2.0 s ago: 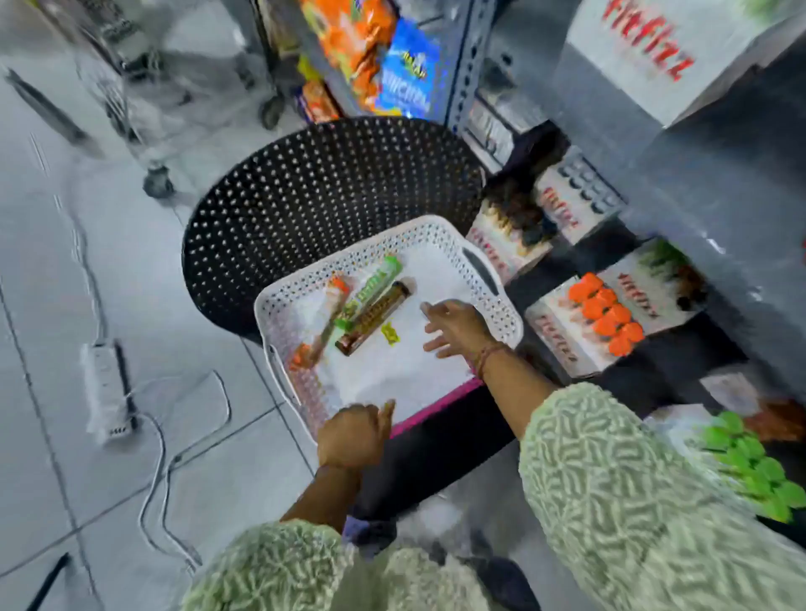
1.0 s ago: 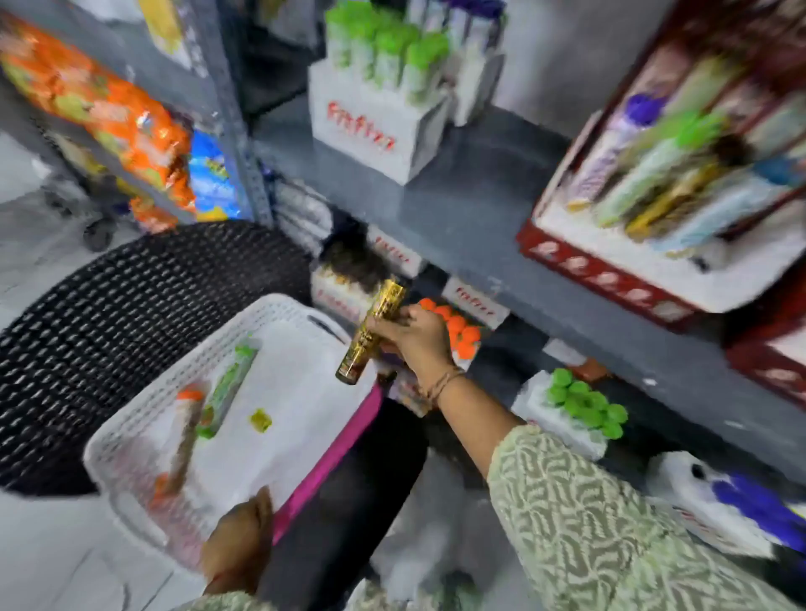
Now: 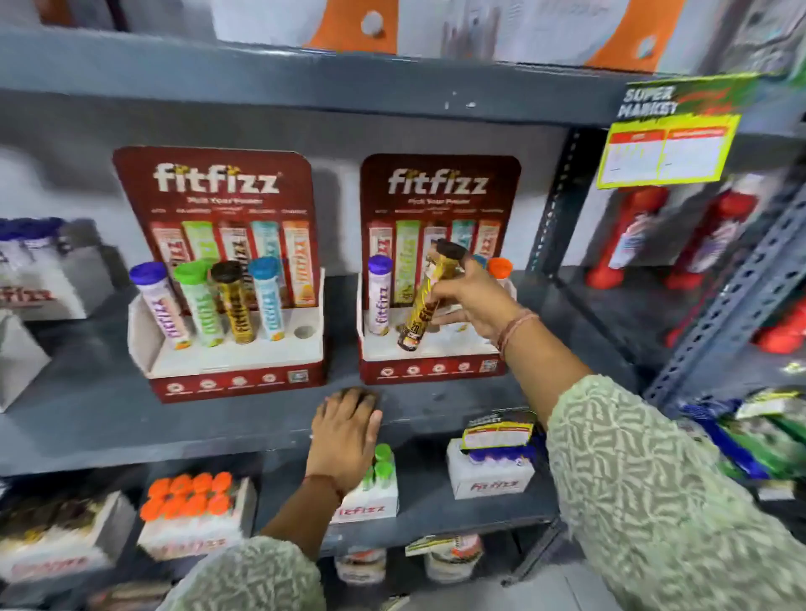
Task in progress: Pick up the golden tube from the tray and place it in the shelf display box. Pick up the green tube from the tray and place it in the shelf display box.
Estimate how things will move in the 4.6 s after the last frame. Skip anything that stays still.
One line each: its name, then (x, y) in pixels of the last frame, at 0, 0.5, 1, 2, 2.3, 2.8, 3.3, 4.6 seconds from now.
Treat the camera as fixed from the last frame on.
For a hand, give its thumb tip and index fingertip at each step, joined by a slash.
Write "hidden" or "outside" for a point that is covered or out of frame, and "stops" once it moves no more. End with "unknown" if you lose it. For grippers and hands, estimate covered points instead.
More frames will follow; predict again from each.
golden tube with dark cap: (428, 297) (444, 284) (443, 294) hidden hidden hidden hidden (440, 294)
green and white tube: outside outside outside outside outside outside outside (426, 279)
left hand: (377, 411)/(371, 403) (382, 417)/(372, 391) (380, 425)/(370, 385) outside outside outside outside (380, 412)/(374, 381)
right hand: (427, 300)/(427, 260) (426, 263)/(420, 231) (423, 281)/(438, 253) outside/(16, 582) outside outside outside (394, 262)/(405, 245)

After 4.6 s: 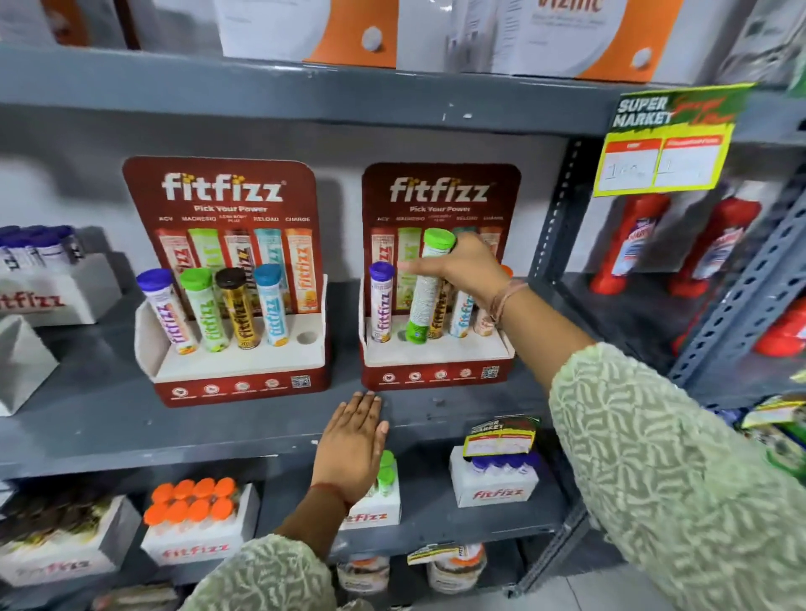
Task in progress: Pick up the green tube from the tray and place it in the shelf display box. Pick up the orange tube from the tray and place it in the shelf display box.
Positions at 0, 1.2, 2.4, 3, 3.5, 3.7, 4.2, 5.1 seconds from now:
green and white tube: (427, 286) (417, 298) (401, 322) stops
orange and white tube: outside outside outside outside outside outside (99, 486) (296, 284)
left hand: (382, 418)/(376, 386) (383, 423)/(378, 388) (335, 422)/(330, 401) outside outside outside outside (278, 422)/(276, 397)
right hand: (396, 269)/(407, 252) (413, 278)/(406, 257) (351, 295)/(366, 252) outside outside outside (90, 479)/(94, 481) (274, 269)/(280, 244)

